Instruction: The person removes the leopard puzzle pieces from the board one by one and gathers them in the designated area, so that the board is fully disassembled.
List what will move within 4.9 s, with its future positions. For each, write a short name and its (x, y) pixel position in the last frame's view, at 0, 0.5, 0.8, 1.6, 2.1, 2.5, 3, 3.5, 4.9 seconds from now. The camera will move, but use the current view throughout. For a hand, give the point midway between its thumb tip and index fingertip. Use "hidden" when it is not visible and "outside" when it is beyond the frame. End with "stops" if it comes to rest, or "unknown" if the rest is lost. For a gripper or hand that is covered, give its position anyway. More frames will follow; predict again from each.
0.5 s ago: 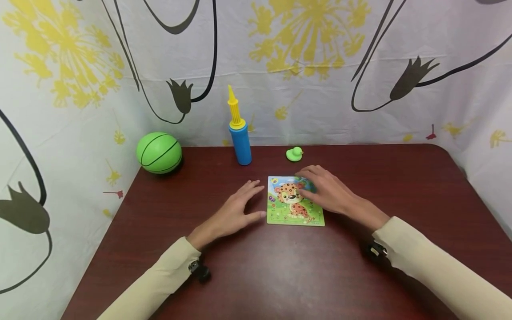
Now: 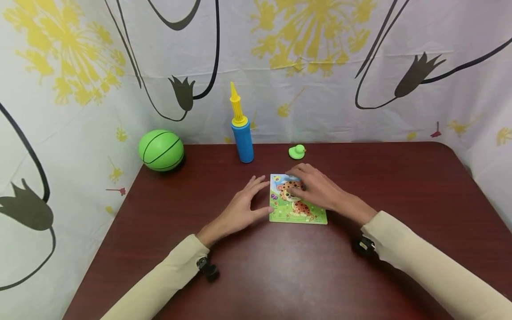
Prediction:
right hand: (291, 183) (285, 185) (283, 185) (282, 185) (283, 185) (281, 185) (280, 186) (281, 187) (282, 180)

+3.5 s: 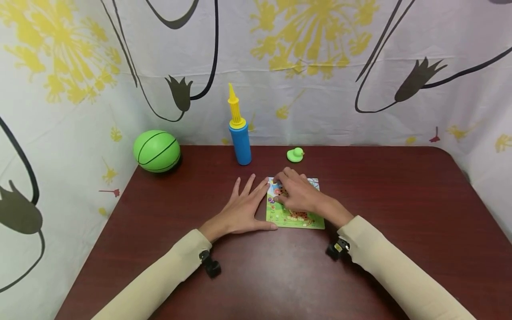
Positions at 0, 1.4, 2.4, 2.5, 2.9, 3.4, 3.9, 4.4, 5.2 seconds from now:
puzzle corner piece with bee and leopard ear: (276, 186) (276, 185) (276, 186) (276, 185) (286, 183) (299, 181) (314, 179) (328, 177) (343, 175)
right hand: (279, 190) (280, 183) (280, 183) (281, 182) (289, 179) (303, 178) (319, 174) (333, 170) (348, 170)

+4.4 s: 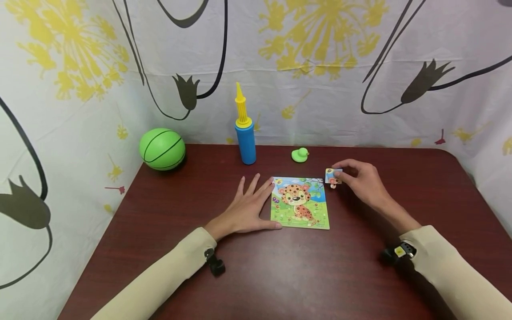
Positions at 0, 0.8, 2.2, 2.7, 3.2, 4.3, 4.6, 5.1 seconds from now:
puzzle corner piece with bee and leopard ear: (334, 177) (348, 176) stops
right hand: (338, 171) (353, 170) (340, 175) (322, 182) (309, 188) (300, 189) stops

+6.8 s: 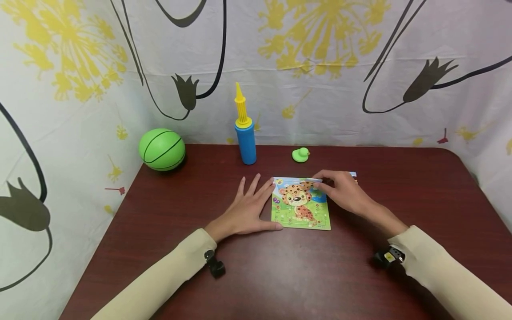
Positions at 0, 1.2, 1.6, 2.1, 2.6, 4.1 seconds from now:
puzzle edge piece with spotted leopard forehead: (310, 184) (359, 176) (369, 176) (373, 178) (370, 179) (368, 180)
right hand: (317, 184) (365, 174) (377, 172) (381, 175) (378, 175) (376, 177)

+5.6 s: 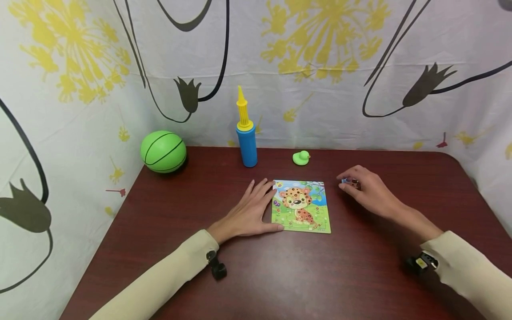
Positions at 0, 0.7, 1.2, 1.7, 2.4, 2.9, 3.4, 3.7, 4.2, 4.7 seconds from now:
blue-green puzzle corner piece with leaves: (316, 189) (316, 189) (316, 189) (316, 191) (316, 188) (319, 185) (340, 180) (352, 178) (370, 179) (381, 179)
right hand: (343, 182) (324, 193) (320, 195) (319, 195) (322, 187) (325, 184) (346, 177) (360, 174) (379, 174) (391, 174)

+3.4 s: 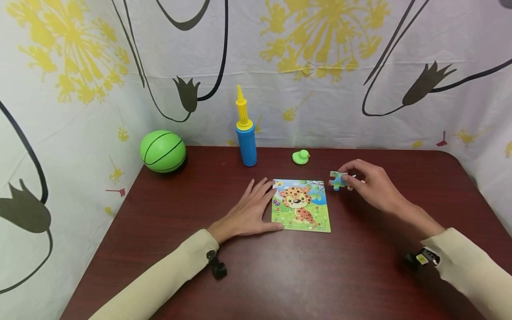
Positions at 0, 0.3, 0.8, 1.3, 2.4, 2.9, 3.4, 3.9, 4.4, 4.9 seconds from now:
blue-green puzzle corner piece with leaves: (339, 180) (351, 177) (370, 178) (381, 178) (392, 182) (390, 183) stops
right hand: (346, 176) (360, 173) (379, 173) (391, 173) (399, 176) (398, 178) (397, 177) (383, 174) (361, 179) (337, 185)

